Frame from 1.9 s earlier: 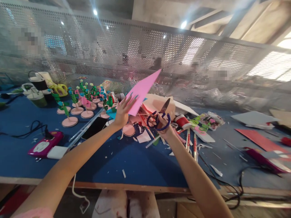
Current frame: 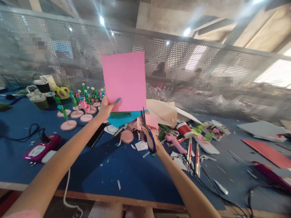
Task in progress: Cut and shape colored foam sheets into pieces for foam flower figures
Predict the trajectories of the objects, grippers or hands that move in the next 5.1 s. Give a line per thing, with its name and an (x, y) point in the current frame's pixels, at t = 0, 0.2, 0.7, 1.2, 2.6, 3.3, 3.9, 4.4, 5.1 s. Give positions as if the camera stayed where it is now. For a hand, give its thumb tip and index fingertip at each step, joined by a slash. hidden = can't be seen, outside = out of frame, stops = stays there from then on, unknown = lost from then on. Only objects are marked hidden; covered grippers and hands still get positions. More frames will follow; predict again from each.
pink foam sheet: (125, 82) (129, 83) (132, 85) (133, 84) (134, 83) (134, 83) (134, 84) (137, 88) (138, 89)
left hand: (119, 102)/(112, 89) (121, 103)/(115, 90) (123, 103)/(116, 90) (124, 103)/(118, 90) (125, 104)/(119, 89) (126, 104)/(120, 89) (126, 105)/(120, 90) (129, 108)/(123, 93) (129, 109)/(124, 96)

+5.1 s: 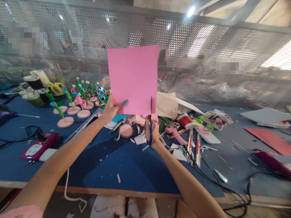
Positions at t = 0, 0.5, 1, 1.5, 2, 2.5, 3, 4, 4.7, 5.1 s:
pink foam sheet: (134, 80) (133, 79) (130, 80) (125, 72) (134, 90) (136, 85) (135, 87) (135, 88) (137, 96) (138, 95)
left hand: (126, 103)/(120, 89) (126, 102)/(119, 88) (122, 100)/(115, 87) (117, 95)/(110, 81) (124, 101)/(122, 90) (129, 104)/(123, 91) (128, 104)/(122, 90) (126, 104)/(122, 89) (129, 108)/(125, 96) (130, 109)/(124, 97)
right hand: (146, 119)/(145, 126) (146, 119)/(149, 127) (142, 119)/(144, 127) (142, 121)/(142, 128) (145, 121)/(145, 127) (147, 118)/(145, 125) (152, 119)/(152, 124) (148, 121)/(147, 128) unknown

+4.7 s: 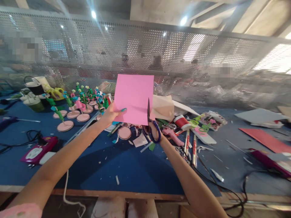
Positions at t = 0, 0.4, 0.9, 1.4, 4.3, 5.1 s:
blue-handled scissors: (150, 122) (151, 121) (152, 121) (152, 120) (155, 119) (156, 118)
left hand: (127, 111)/(123, 100) (127, 112)/(122, 101) (128, 113)/(122, 102) (128, 113)/(123, 102) (132, 117)/(124, 104) (133, 118)/(125, 105)

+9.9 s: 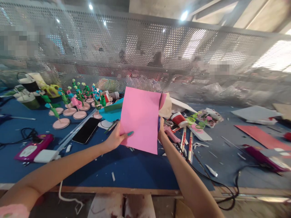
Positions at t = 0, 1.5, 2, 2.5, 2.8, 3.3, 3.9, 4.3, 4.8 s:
pink foam sheet: (140, 120) (119, 101) (110, 101) stops
blue-handled scissors: hidden (141, 120) (135, 124) stops
narrow pink foam strip: hidden (158, 106) (156, 113) (157, 108) (140, 105) (123, 118) (135, 116) (135, 113) (142, 117)
left hand: (133, 132)/(128, 117) (114, 102)/(110, 96) (120, 102)/(122, 106) (117, 124)/(117, 121) (126, 104)/(123, 95) (122, 95)/(117, 87) (129, 102)/(129, 96) (129, 104)/(130, 100) (132, 106)/(129, 104)

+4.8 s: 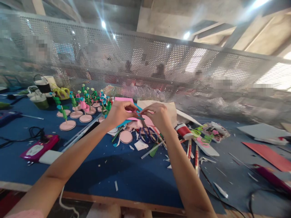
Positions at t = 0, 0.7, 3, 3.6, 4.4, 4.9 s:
narrow pink foam strip: (150, 125) (136, 117) (143, 139) (121, 97) (139, 132) (144, 129)
left hand: (141, 114)/(138, 111) (137, 110)/(138, 106) (132, 117)/(137, 116) (134, 120)/(135, 113) (137, 123)/(138, 109) (134, 117)/(137, 114)
right hand: (143, 110)/(139, 113) (139, 108)/(133, 107) (141, 106)/(135, 118) unknown

